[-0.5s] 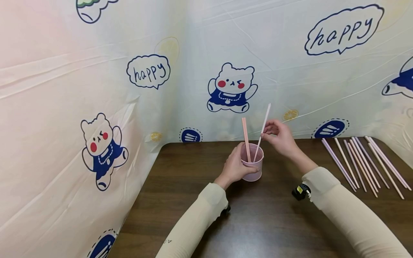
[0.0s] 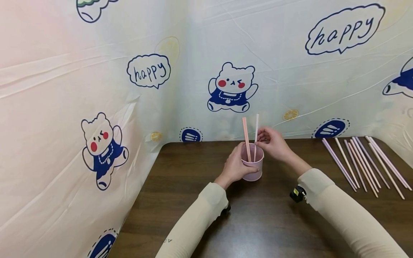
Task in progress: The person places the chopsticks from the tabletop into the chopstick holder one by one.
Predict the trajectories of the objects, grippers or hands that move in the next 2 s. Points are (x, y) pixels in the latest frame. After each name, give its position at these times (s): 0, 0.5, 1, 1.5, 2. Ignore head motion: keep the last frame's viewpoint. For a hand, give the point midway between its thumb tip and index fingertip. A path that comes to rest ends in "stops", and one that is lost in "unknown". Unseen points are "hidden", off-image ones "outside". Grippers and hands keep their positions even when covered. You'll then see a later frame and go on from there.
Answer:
right hand: (251, 139) (249, 143) (258, 135) (281, 130) (311, 130)

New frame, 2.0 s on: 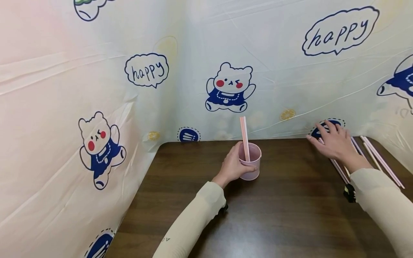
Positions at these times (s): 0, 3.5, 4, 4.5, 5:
pink chopstick: hidden hidden hidden (333, 153) (313, 137)

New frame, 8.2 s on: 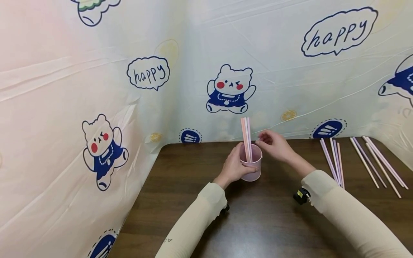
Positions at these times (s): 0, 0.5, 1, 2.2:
right hand: (252, 140) (265, 135) (287, 140) (345, 149)

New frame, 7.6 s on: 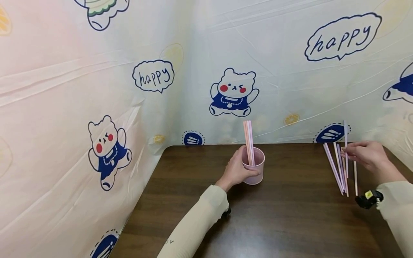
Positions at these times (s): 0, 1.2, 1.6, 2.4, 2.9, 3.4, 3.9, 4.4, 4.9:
purple chopstick: (347, 150) (323, 135) (310, 128) (274, 121) (267, 128) (260, 137) (253, 142) stops
right hand: (337, 148) (315, 134) (304, 126) (268, 120) (259, 134) (253, 141) (249, 149) (254, 144) (267, 137)

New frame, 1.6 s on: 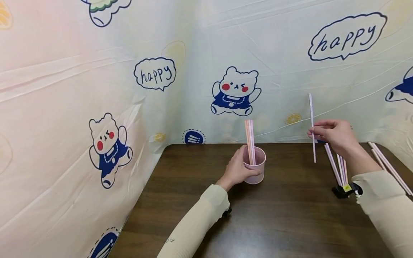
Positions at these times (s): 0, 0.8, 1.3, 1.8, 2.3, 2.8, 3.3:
purple chopstick: (312, 128) (277, 121) (269, 128) (262, 136) (254, 141) stops
right hand: (306, 126) (270, 120) (261, 133) (255, 141) (250, 148) (255, 143) (269, 137)

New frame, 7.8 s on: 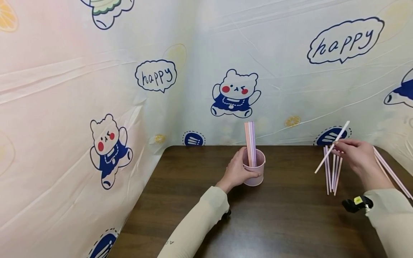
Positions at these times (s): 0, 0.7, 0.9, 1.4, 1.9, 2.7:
white chopstick: hidden (307, 129) (297, 127) (277, 130) (267, 137) (257, 142)

